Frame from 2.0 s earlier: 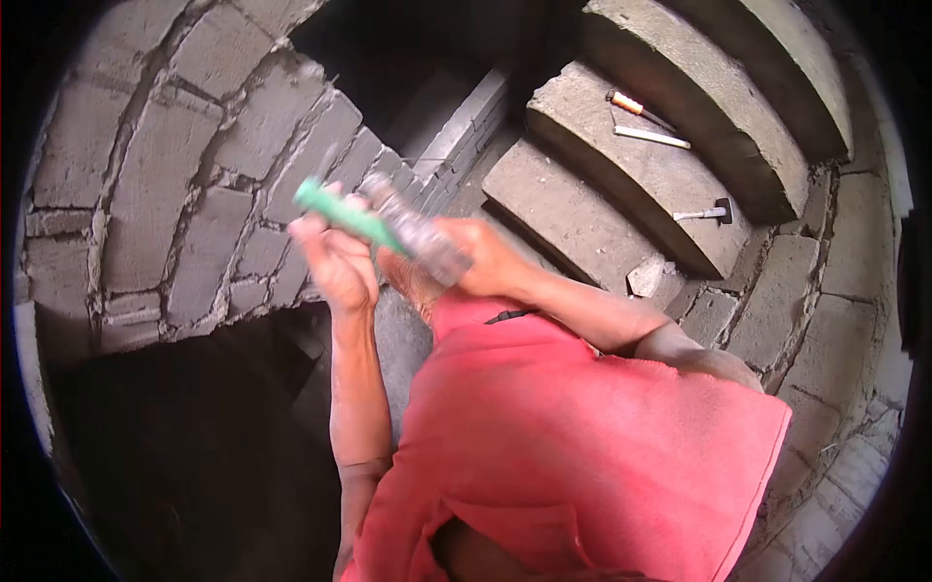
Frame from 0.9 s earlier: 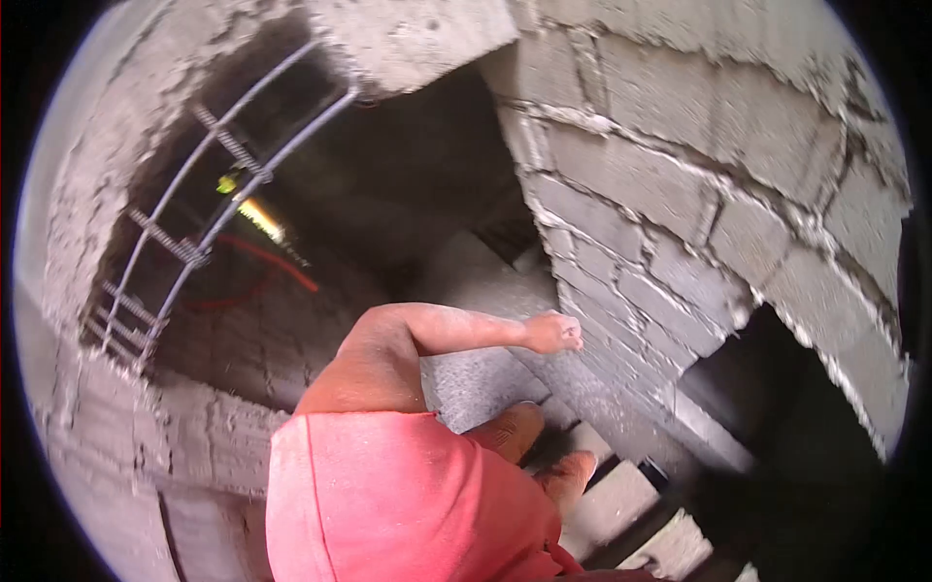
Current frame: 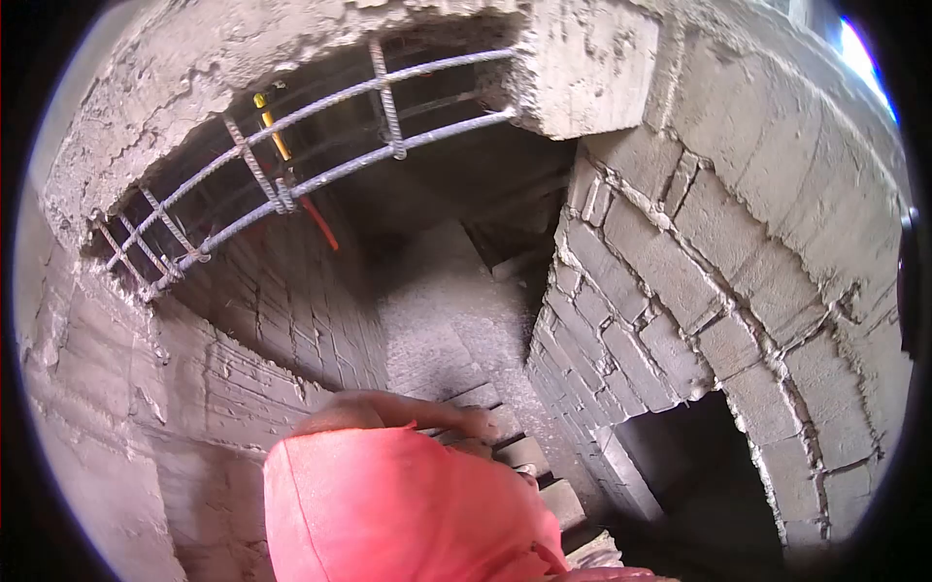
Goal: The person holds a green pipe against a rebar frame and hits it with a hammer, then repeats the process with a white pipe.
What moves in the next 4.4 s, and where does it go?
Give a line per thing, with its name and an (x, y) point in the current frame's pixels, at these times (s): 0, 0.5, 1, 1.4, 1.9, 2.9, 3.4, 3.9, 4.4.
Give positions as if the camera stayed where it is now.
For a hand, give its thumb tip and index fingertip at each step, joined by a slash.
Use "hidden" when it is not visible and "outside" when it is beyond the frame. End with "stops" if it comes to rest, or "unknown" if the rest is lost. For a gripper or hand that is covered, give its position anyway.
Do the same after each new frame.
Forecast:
claw hammer with wooden handle: hidden (602, 402) (592, 270) (613, 253) (542, 56) (585, 54) (544, 87) (513, 94) (557, 85)
white pipe with nail: hidden (543, 412) (440, 83) (453, 67) (449, 72) (449, 78) (451, 80) (442, 84) (438, 83)
left hand: (498, 432)/(488, 430) (531, 422)/(534, 402) (511, 139)/(526, 163) (520, 112)/(539, 129) (505, 112)/(532, 138) (508, 123)/(526, 151) (506, 122)/(525, 150) (496, 123)/(514, 154) (491, 121)/(512, 155)
right hand: (580, 545)/(595, 541) (575, 397)/(589, 391) (587, 236)/(594, 224) (576, 270)/(582, 231) (506, 81)/(540, 61) (549, 68)/(571, 72) (504, 113)/(535, 115) (491, 111)/(512, 123) (517, 92)/(522, 106)

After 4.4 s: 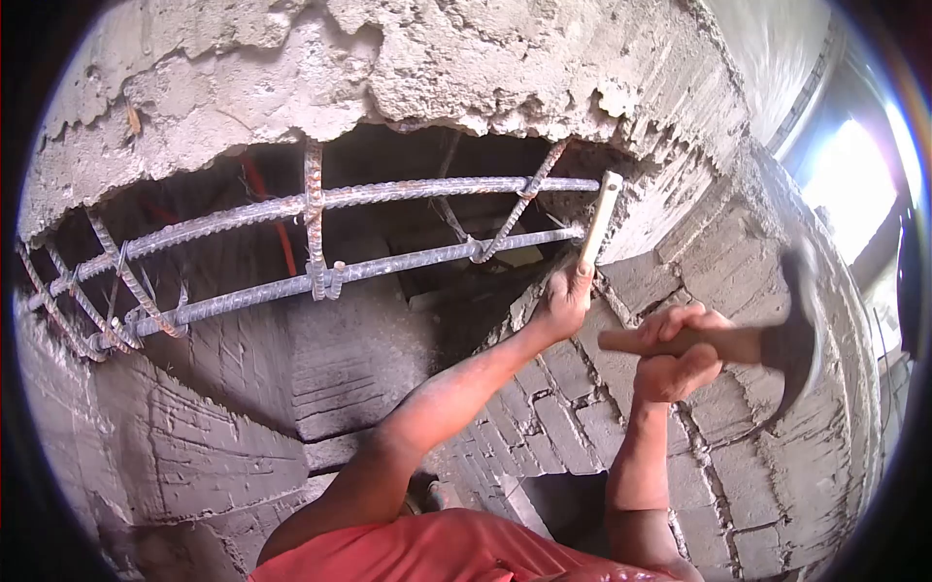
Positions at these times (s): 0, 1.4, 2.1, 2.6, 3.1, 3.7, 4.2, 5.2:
claw hammer with wooden handle: (728, 343) (741, 370) (649, 322) (606, 282) (623, 297) (602, 289) (623, 302) (619, 310)
white pipe with nail: (597, 233) (609, 226) (589, 216) (578, 211) (585, 202) (593, 200) (584, 195) (611, 211)
left hand: (585, 258)/(582, 290) (603, 257)/(589, 278) (582, 252)/(545, 263) (572, 240)/(533, 247) (578, 231)/(525, 228) (590, 222)/(534, 213) (582, 216)/(520, 206) (607, 237)/(556, 230)
right hand: (705, 337)/(673, 313) (743, 382)/(716, 342) (657, 339)/(616, 314) (623, 278)/(585, 282) (636, 290)/(600, 288) (619, 270)/(591, 286) (631, 290)/(599, 300) (632, 303)/(602, 304)

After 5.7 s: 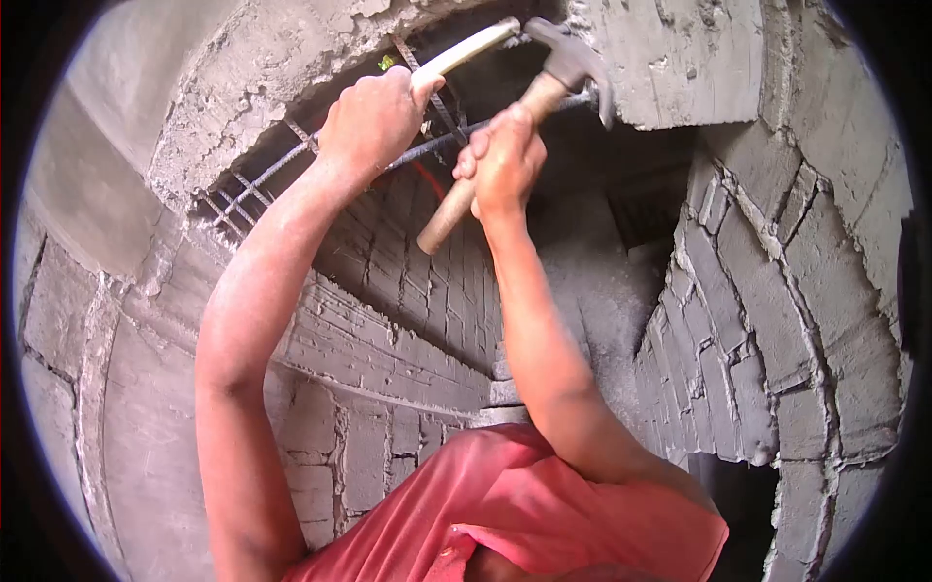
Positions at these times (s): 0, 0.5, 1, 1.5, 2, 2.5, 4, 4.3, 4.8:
claw hammer with wooden handle: (517, 124) (545, 162) (551, 176) (557, 182) (563, 182) (510, 129) (493, 119) (545, 177) (620, 353)
white pipe with nail: (454, 57) (441, 56) (446, 48) (447, 53) (446, 53) (440, 54) (438, 54) (437, 57) (553, 351)
left hand: (437, 78)/(397, 93) (423, 77)/(385, 91) (427, 72)/(393, 89) (432, 75)/(402, 98) (429, 78)/(393, 96) (425, 75)/(395, 96) (430, 79)/(402, 99) (429, 84)/(405, 102) (523, 363)/(516, 368)
right hand: (528, 108)/(494, 133) (529, 137)/(491, 141) (549, 161)/(512, 151) (578, 179)/(539, 159) (576, 174)/(541, 162) (518, 111)/(486, 135) (491, 103)/(483, 125) (545, 158)/(525, 167) (591, 353)/(613, 316)

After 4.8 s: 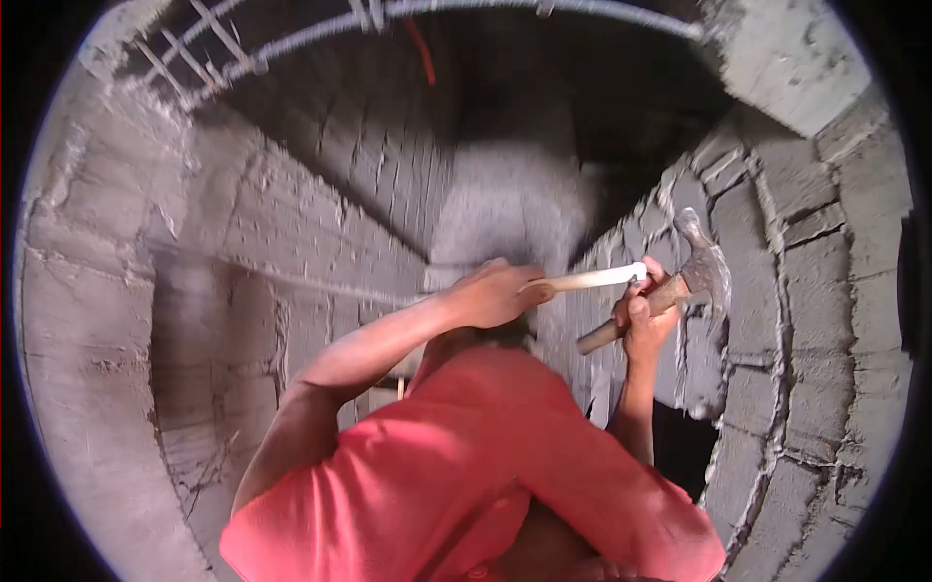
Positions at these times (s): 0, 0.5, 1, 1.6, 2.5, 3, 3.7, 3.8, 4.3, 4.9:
claw hammer with wooden handle: (658, 301) (620, 358) (550, 316) (587, 262) (616, 265) (608, 266) (608, 235) (605, 233) (601, 211) (679, 140)
white pipe with nail: (585, 279) (554, 347) (488, 306) (522, 165) (578, 46) outside outside outside outside outside
left hand: (548, 285)/(531, 287) (517, 342)/(508, 345) (458, 307)/(454, 307) (501, 182)/(501, 171) (563, 69)/(579, 81) (603, 14)/(610, 27) (599, 8)/(612, 31) (600, 5)/(613, 30) outside/(601, 7) (605, 8)/(614, 20)
right hand: (637, 296)/(651, 257) (596, 357)/(605, 343) (530, 301)/(540, 299) (573, 247)/(589, 244) (581, 254)/(594, 258) (582, 270)/(588, 277) (585, 241)/(587, 249) (583, 241)/(586, 248) (580, 221)/(579, 222) (631, 130)/(648, 118)

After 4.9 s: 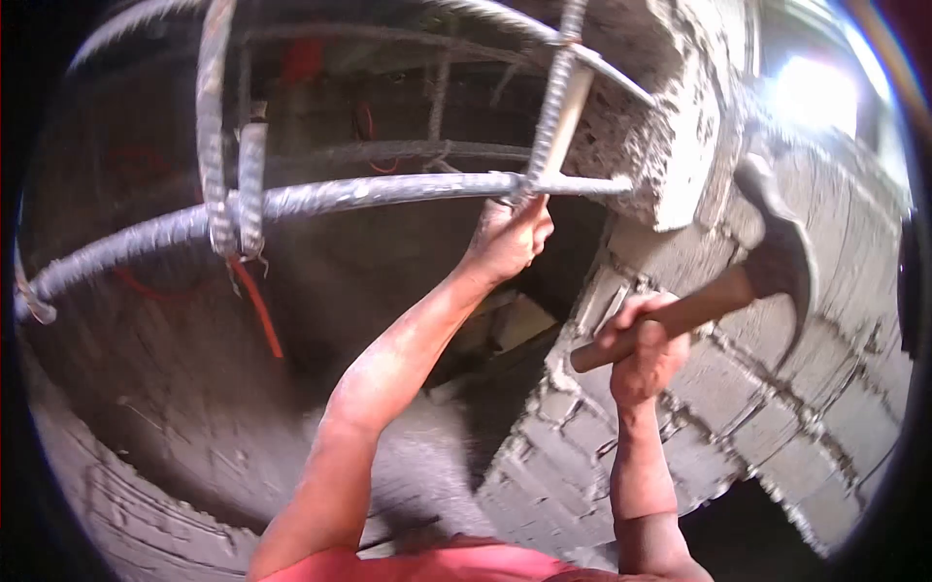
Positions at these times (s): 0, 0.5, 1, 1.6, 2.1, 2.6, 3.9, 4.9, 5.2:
claw hammer with wooden handle: (706, 303) (727, 294) (704, 248) (667, 152) (680, 175) (738, 237) (770, 268) (679, 171) (813, 263)
white pipe with nail: (565, 128) (550, 127) (547, 118) (554, 132) (561, 135) (559, 124) (550, 136) stops
left hand: (543, 187)/(543, 203) (533, 189)/(532, 213) (521, 182)/(527, 189) (529, 182)/(530, 172) (531, 195)/(531, 194) (537, 194)/(541, 175) (536, 182)/(534, 164) (536, 182)/(550, 158) (532, 181)/(542, 156)
right hand: (657, 326)/(643, 303) (683, 333)/(673, 273) (688, 282)/(665, 233) (657, 186)/(654, 183) (667, 185)/(660, 201) (715, 266)/(692, 231) (699, 242)/(689, 213) (662, 189)/(647, 197) (789, 274)/(737, 209)

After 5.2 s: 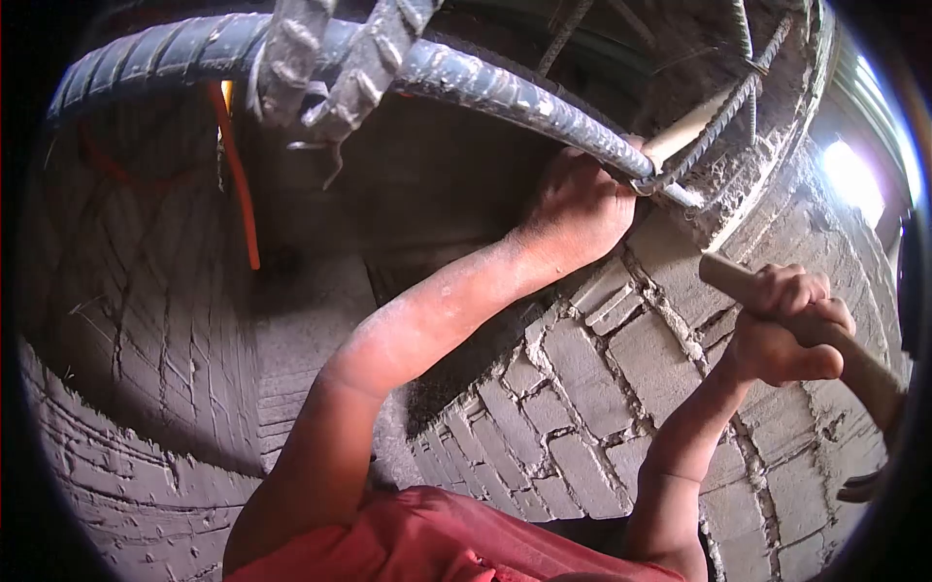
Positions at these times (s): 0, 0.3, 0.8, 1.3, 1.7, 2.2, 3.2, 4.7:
claw hammer with wooden handle: (852, 364) (831, 272) (771, 217) (807, 273) (832, 362) (768, 228) (820, 285) (859, 352)
left hand: (635, 167)/(655, 147) (636, 166)/(648, 159) (662, 151)/(663, 162) (669, 151)/(658, 166) (669, 156)/(657, 168) (667, 156)/(654, 170) (664, 148)/(648, 170) (646, 156)/(637, 170)
right hand: (834, 363)/(812, 287) (832, 280)/(800, 249) (756, 226)/(750, 212) (774, 271)/(758, 258) (799, 319)/(791, 288) (776, 254)/(754, 243) (810, 290)/(789, 269) (865, 374)/(847, 327)

